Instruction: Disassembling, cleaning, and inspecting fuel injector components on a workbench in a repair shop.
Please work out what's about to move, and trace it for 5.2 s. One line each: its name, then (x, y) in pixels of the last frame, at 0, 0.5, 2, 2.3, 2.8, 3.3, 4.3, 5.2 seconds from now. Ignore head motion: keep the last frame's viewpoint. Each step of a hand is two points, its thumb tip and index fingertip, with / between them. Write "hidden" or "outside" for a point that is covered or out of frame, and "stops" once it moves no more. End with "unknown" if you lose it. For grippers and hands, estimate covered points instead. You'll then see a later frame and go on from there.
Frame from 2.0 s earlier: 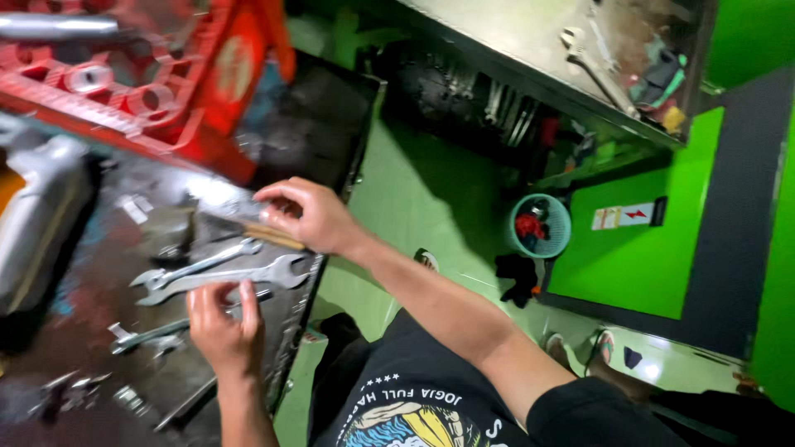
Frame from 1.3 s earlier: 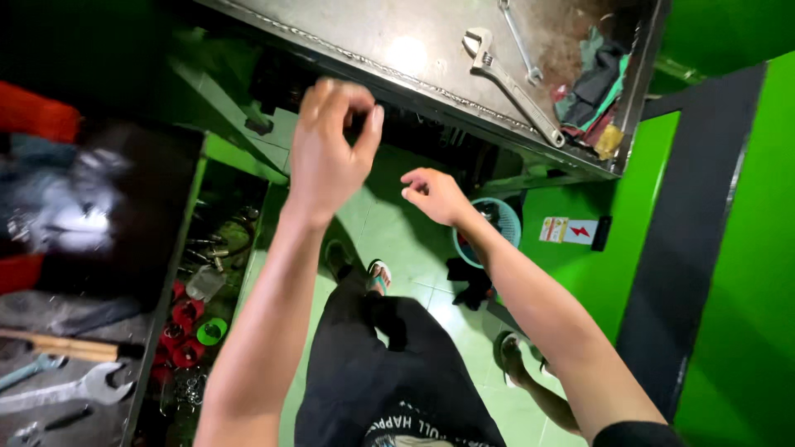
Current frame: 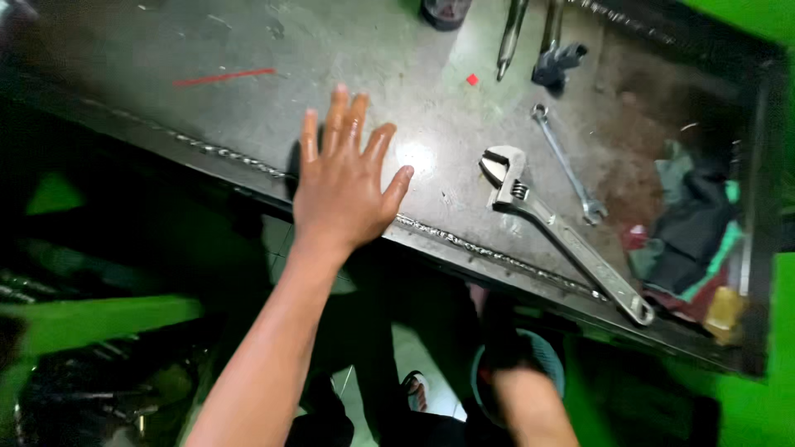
left hand: (411, 168)/(390, 125) outside outside outside outside outside outside outside
right hand: (451, 276)/(451, 278) outside outside outside outside outside outside outside

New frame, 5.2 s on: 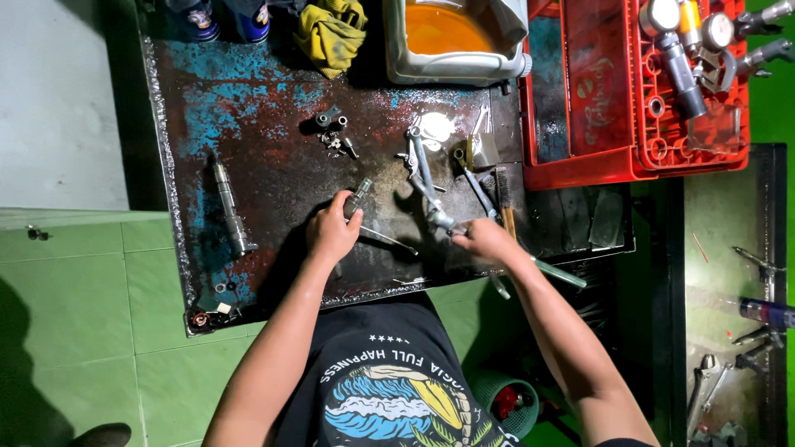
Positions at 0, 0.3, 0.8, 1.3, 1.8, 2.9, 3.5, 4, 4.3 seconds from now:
long chrome torque wrench: (509, 252) (532, 238) (550, 278) (516, 248) (485, 228) (488, 226) (483, 226) (466, 240) (455, 242)
large double open-end wrench: (462, 236) (482, 226) (498, 272) (457, 242) (418, 214) (419, 221) stops
small combination wrench: (424, 168) (445, 151) stops
left hand: (358, 212)/(350, 196) (359, 213)/(351, 197) (358, 214)/(351, 197) (357, 213)/(351, 196) (352, 218)/(339, 197) (371, 217)/(365, 194) (372, 213)/(366, 195) (370, 214)/(362, 196) (375, 209)/(362, 199)
right hand: (452, 248)/(464, 251) (470, 225)/(481, 225) (485, 278)/(505, 282) (446, 250)/(460, 249) (419, 231)/(430, 216) (402, 184)/(396, 168) (395, 186)/(390, 170) (396, 194)/(393, 175) (397, 198)/(392, 176)

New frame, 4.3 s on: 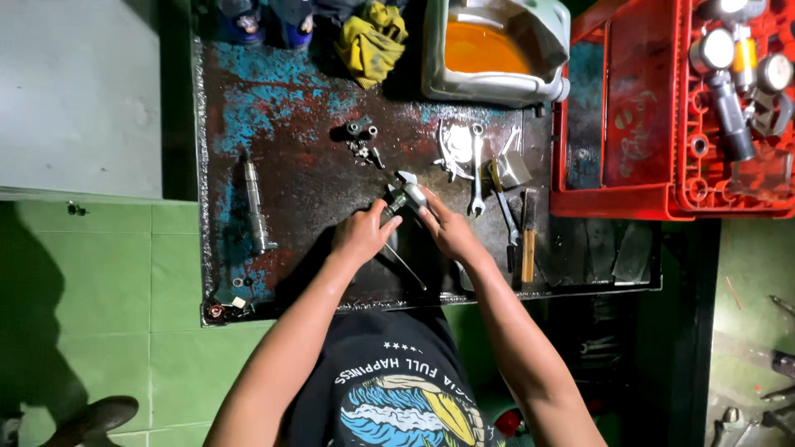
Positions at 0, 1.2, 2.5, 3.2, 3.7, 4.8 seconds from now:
long chrome torque wrench: (475, 261) (490, 260) (479, 258) (492, 242) (476, 250) (476, 248)
right hand: (421, 210)/(418, 188) (423, 205)/(423, 190) (515, 311)/(521, 306) (535, 299)/(554, 300) (518, 303)/(525, 295) (530, 307)/(535, 304)

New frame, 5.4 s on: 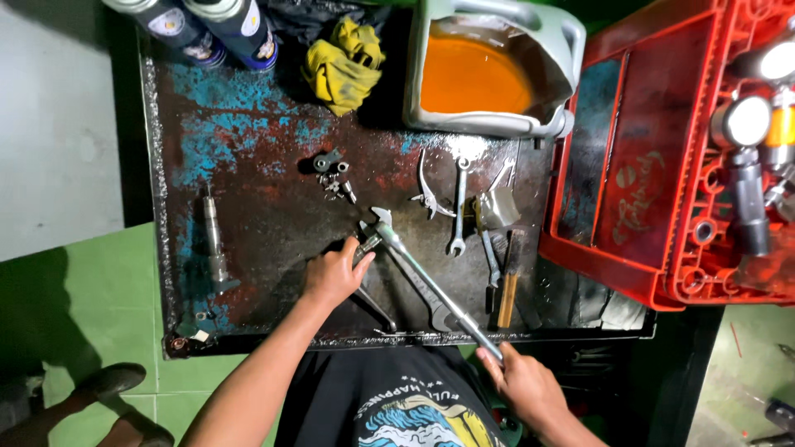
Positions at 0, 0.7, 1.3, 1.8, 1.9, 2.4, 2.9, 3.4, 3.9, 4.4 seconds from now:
long chrome torque wrench: (445, 298) (443, 304) (430, 291) (463, 285) (479, 287) stops
short dark fuel injector body: (365, 247) (366, 249) (364, 248) (366, 248) (367, 247) (367, 256) (341, 251) (327, 256) (330, 249) (324, 248)
small combination wrench: (374, 305) (374, 305) (374, 305) (374, 305) (374, 305) (380, 295) (425, 269) (420, 278) (414, 291) (406, 306)
injector nozzle cap nut: (374, 241) (374, 243) (373, 240) (375, 239) (376, 238) (378, 241) (355, 241) (346, 250) (350, 241) (373, 205)
left hand: (371, 257)/(351, 249) (372, 259)/(355, 254) (370, 256)/(358, 249) (371, 254)/(367, 243) (373, 254)/(368, 243) (376, 255)/(373, 248) (348, 259)/(346, 248) (341, 266)/(337, 252) (339, 260)/(337, 247) (337, 254)/(333, 242)
right hand: (479, 355)/(500, 369) (476, 350)/(493, 363) (445, 293)/(462, 296) (418, 231)/(425, 217) (431, 228)/(440, 208) (376, 301)/(378, 286) (419, 271)/(432, 259) (339, 255)/(351, 232) (350, 251)/(350, 234) (365, 219)/(371, 194)

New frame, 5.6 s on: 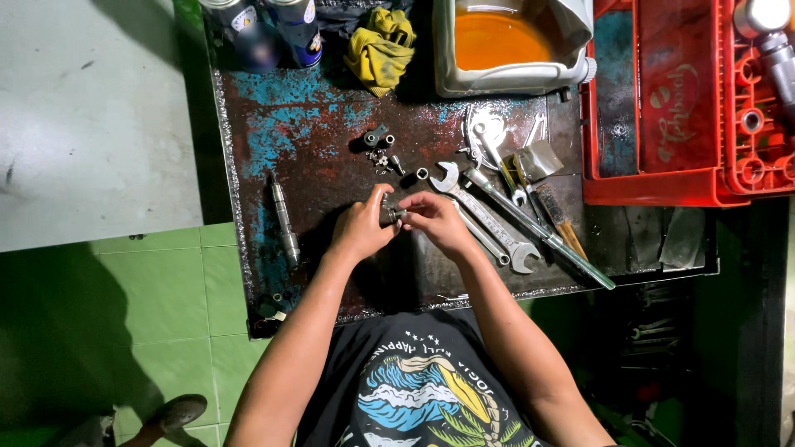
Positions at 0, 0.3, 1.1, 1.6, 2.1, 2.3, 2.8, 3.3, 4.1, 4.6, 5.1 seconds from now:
short dark fuel injector body: (388, 214) (390, 209) (388, 211) (372, 213) (363, 214) (368, 215) (370, 219) (366, 218) (349, 223) (370, 232) (375, 224)
small silver injector nozzle: (401, 214) (403, 210) (407, 211) (409, 205) stops
thin injector pressure pin: hidden hidden hidden hidden (373, 215) (379, 215) (383, 219) (388, 218) (386, 204) (391, 209) (391, 209)
left hand: (398, 225)/(392, 193) (399, 226)/(394, 197) (396, 224)/(389, 195) (383, 227)/(374, 198) (376, 228)/(366, 198) (380, 229)/(371, 198) (384, 231)/(375, 198) (382, 230)/(370, 199) (367, 230)/(347, 205) (383, 240)/(364, 208) (364, 243)/(356, 215)
right hand: (399, 216)/(399, 206) (399, 216)/(400, 202) (411, 211)/(406, 204) (403, 211)/(401, 202) (409, 213)/(414, 207) (393, 217)/(393, 208) (386, 219)/(385, 215) (395, 217)/(392, 214) (395, 209)/(396, 204) (389, 216)/(388, 228) (380, 231)/(381, 217)

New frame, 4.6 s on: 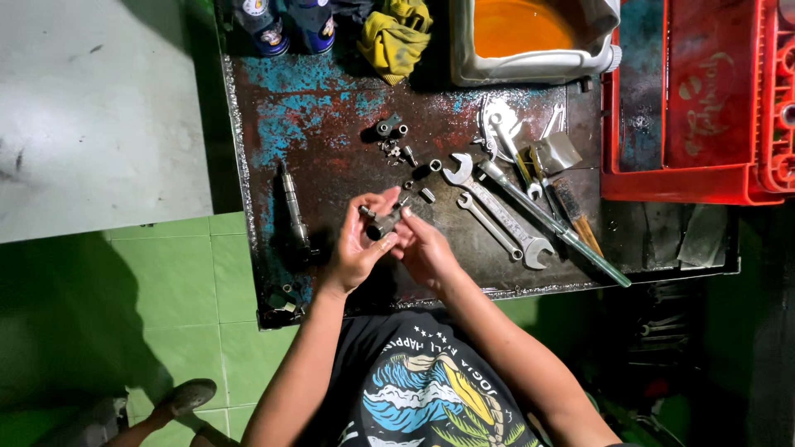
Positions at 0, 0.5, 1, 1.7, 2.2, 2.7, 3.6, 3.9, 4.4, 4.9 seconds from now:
left hand: (395, 233)/(376, 200) (375, 235)/(367, 207) (351, 236)/(349, 221) (255, 286)/(246, 275) (360, 251)/(360, 243) (390, 232)/(388, 208) (438, 266)/(449, 242) (428, 272)/(435, 246) (380, 219)/(382, 215) (387, 222)/(393, 222)
right hand: (401, 208)/(399, 221) (392, 224)/(393, 209) (384, 229)/(389, 211) (379, 230)/(385, 217) (453, 244)/(451, 237) (482, 293)/(487, 284) (447, 258)/(448, 249) (438, 254)/(435, 243) (491, 240)/(492, 229) (480, 244)/(481, 237)

